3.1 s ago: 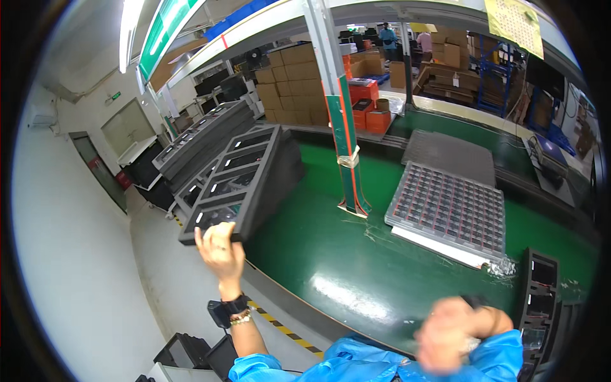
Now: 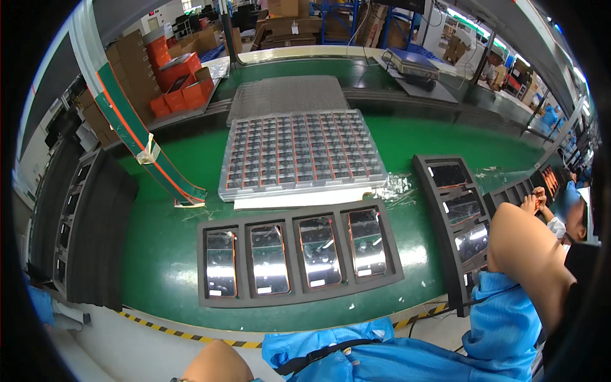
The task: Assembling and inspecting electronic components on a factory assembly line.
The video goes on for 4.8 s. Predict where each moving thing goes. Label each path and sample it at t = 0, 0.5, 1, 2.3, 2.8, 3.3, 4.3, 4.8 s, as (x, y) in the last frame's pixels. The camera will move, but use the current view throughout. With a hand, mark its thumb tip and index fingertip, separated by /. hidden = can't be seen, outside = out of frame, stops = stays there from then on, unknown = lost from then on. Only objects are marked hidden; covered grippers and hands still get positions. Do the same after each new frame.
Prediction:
orange smartphone: (221, 263) (221, 263) (221, 263) (246, 253) (265, 258) (266, 258) (313, 259) (327, 266)
orange smartphone: (268, 258) (268, 258) (268, 258) (268, 258) (268, 258) (267, 257) (315, 257) (327, 264)

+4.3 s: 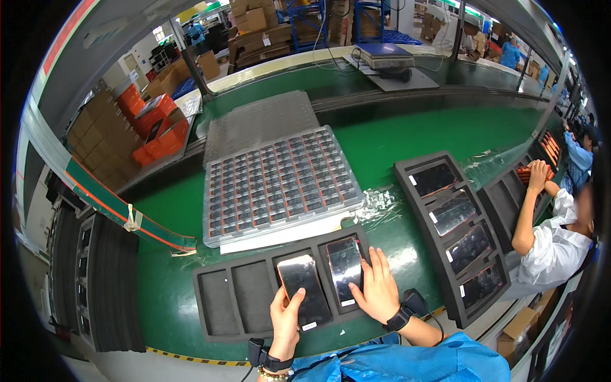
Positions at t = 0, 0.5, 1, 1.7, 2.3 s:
orange smartphone: (304, 290) (317, 296) (282, 296) (293, 279) (278, 278)
orange smartphone: (302, 292) (314, 297) (284, 296) (290, 279) (284, 285)
orange smartphone: (301, 295) (310, 296) (288, 295) (286, 280) (290, 290)
orange smartphone: (347, 271) (344, 273) (347, 258) (284, 282) (295, 296)
left hand: (302, 291)/(301, 283) (315, 294)/(316, 287) (282, 298)/(284, 290) (305, 295)/(293, 276) (286, 304)/(284, 276)
right hand: (353, 285)/(364, 259) (352, 270)/(357, 258) (360, 255)/(357, 257) (305, 275)/(313, 249) (293, 263)/(291, 256)

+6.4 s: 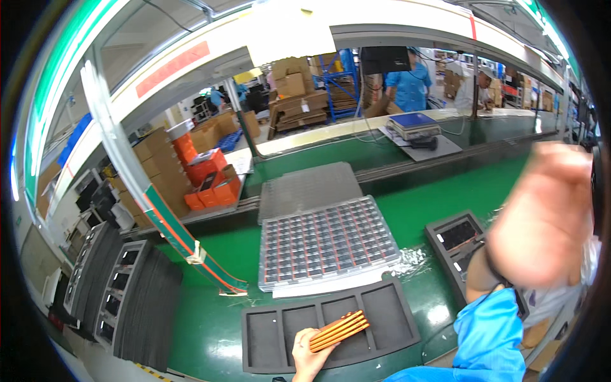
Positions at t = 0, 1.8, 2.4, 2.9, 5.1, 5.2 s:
orange smartphone: (341, 337) (335, 339) (336, 338) (337, 336) (340, 358) (340, 358)
orange smartphone: (340, 332) (334, 334) (334, 334) (335, 332) (340, 353) (339, 354)
orange smartphone: (338, 328) (332, 330) (333, 329) (334, 327) (338, 349) (338, 349)
orange smartphone: (336, 323) (331, 326) (331, 326) (332, 323) (337, 344) (337, 345)
left hand: (336, 344)/(317, 336) (335, 345)/(313, 334) (335, 344)/(314, 334) (336, 342)/(315, 332) (339, 363)/(318, 347) (339, 364)/(317, 347)
right hand: (520, 209)/(500, 163) (371, 222)/(370, 220) (371, 218)/(369, 218) (367, 207)/(366, 208) (389, 333)/(388, 326) (390, 331)/(388, 325)

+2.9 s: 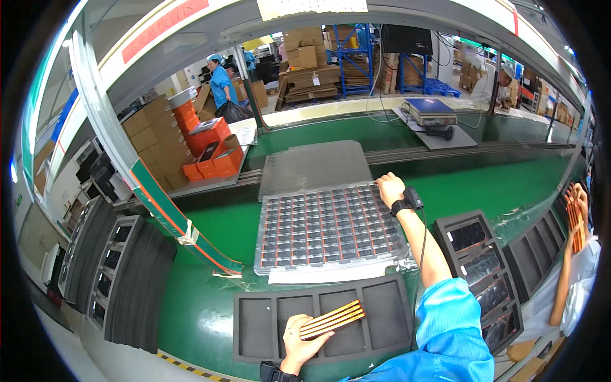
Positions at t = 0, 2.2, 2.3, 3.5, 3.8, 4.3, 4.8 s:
orange smartphone: (334, 327) (334, 351) stops
orange smartphone: (332, 322) (334, 346) stops
orange smartphone: (331, 317) (334, 341) stops
orange smartphone: (329, 312) (333, 336) stops
small SIM tray with orange edge: hidden (380, 320) (379, 321) (368, 326) (360, 330) stops
left hand: (332, 333)/(311, 320) (333, 356)/(312, 337) stops
right hand: (378, 188)/(377, 188) (387, 328)/(387, 321) (388, 327)/(388, 320) (371, 329)/(369, 325) (364, 333)/(363, 329) stops

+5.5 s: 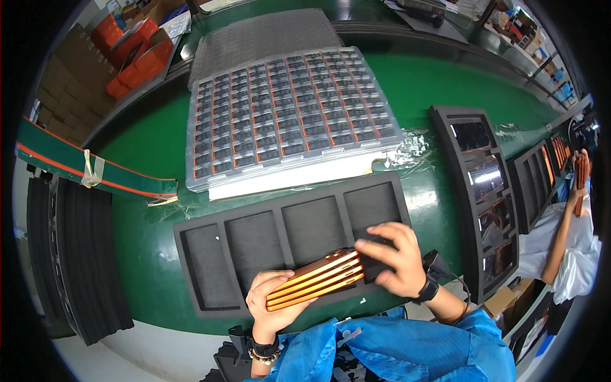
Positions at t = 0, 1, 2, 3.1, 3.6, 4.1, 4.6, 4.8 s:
small SIM tray with orange edge: hidden (375, 254) (372, 269) (362, 261) (358, 265) (347, 264) hidden hidden
left hand: (317, 297)/(286, 279) (316, 295)/(286, 277) (315, 294)/(285, 275) (315, 294)/(285, 276) (316, 294)/(286, 276) (317, 295)/(286, 276) (316, 293)/(285, 275) (312, 288)/(300, 276)
right hand: (366, 277)/(363, 245) (380, 260)/(383, 254) (379, 270)/(381, 265) (366, 258)/(370, 255) (366, 262)/(375, 257) (354, 269)/(355, 265) (349, 293)/(352, 267) (355, 278)/(349, 256)

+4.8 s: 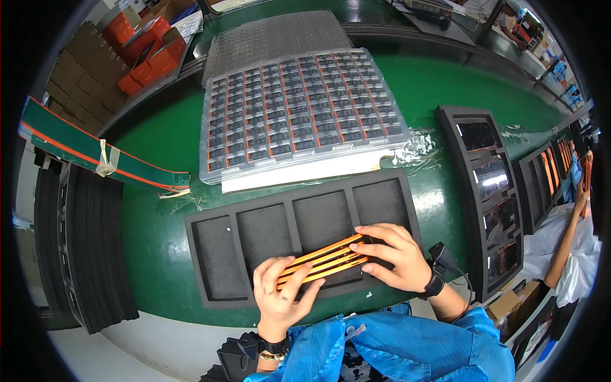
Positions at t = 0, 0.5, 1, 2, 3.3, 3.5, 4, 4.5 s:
small SIM tray with orange edge: hidden hidden hidden hidden (381, 248) (381, 248) (385, 257) (359, 267)
left hand: (319, 281)/(308, 267) (324, 279)/(339, 270) (324, 280)/(340, 272) (320, 278)/(335, 264) (323, 278)/(337, 272) stops
right hand: (361, 271)/(356, 249) (367, 265)/(368, 257) (371, 257)/(371, 252) (369, 258)/(370, 254) (398, 239)/(396, 233) (386, 255)/(384, 247) (380, 259)/(384, 253) (366, 271)/(371, 268)

